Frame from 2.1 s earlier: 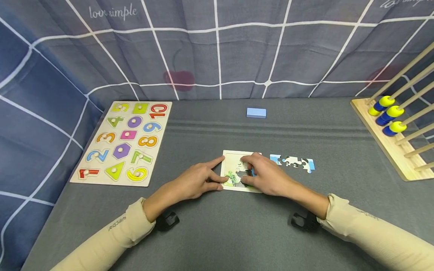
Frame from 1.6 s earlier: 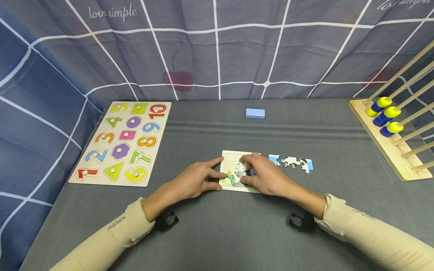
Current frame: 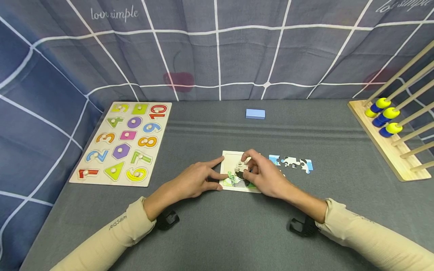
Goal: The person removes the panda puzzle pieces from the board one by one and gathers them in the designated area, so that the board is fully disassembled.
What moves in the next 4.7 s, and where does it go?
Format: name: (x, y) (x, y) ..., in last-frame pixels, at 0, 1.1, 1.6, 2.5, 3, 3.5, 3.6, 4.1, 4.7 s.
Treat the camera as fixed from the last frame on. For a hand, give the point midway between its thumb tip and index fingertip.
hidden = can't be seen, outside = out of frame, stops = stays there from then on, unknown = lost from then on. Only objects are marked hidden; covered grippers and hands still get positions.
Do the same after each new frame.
black-and-white panda body puzzle piece: (241, 170) (286, 177) (293, 176) stops
right hand: (241, 170) (286, 179) (292, 177) (290, 177) (284, 180) (265, 182) (261, 182) (248, 177) (248, 176)

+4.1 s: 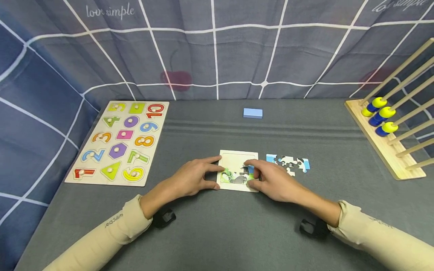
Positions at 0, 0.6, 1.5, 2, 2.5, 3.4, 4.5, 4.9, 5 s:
blue-edged panda puzzle piece: (249, 171) (249, 171) (250, 171) (249, 170) (249, 170) (283, 172) (309, 179) stops
right hand: (245, 176) (245, 175) (245, 176) (247, 173) (248, 173) (280, 175) (307, 180) stops

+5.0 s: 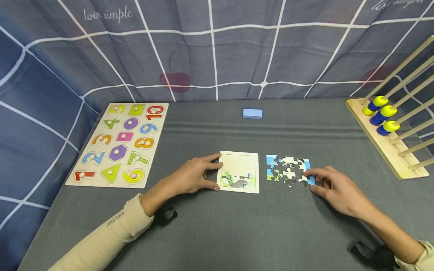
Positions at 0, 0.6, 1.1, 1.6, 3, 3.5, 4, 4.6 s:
right hand: (307, 181) (307, 181) (283, 185) (240, 182) (226, 182) (226, 180) stops

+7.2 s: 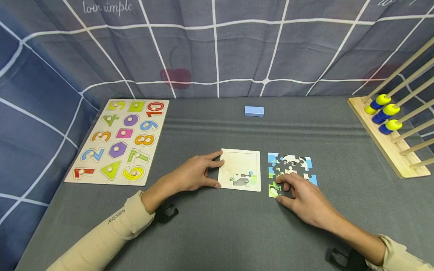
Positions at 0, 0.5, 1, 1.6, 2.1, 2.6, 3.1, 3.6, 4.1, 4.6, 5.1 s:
black-and-green panda leg puzzle piece: (240, 181) (240, 181) (240, 181) (240, 181) (239, 181) (239, 181) (239, 180) (238, 181) (238, 181) (242, 184) (260, 188)
right hand: (276, 194) (275, 191) (256, 186) (241, 184) (242, 184) (242, 183) (241, 182) (242, 183) (241, 182) (245, 184) (263, 187)

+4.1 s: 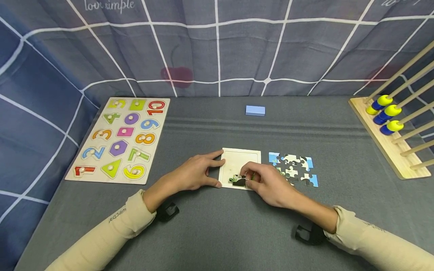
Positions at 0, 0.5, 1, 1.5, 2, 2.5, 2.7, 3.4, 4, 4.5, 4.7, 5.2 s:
black-and-green panda leg puzzle piece: (239, 181) (243, 184) (261, 188) (274, 192) (288, 195) (293, 194) (291, 194) (292, 194) hidden hidden hidden hidden
right hand: (242, 182) (246, 183) (264, 186) (278, 192) (294, 195) (298, 193) (296, 195) (297, 193) (279, 192) (253, 182) stops

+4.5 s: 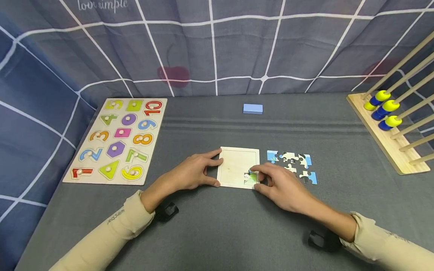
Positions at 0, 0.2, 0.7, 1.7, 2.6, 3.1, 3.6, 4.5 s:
grass and panda paw corner puzzle piece: (251, 178) (251, 178) (252, 178) (252, 179) (260, 177) (279, 180) (300, 185) hidden
right hand: (251, 181) (249, 178) (249, 180) (252, 179) (259, 176) (278, 176) (300, 181) unknown

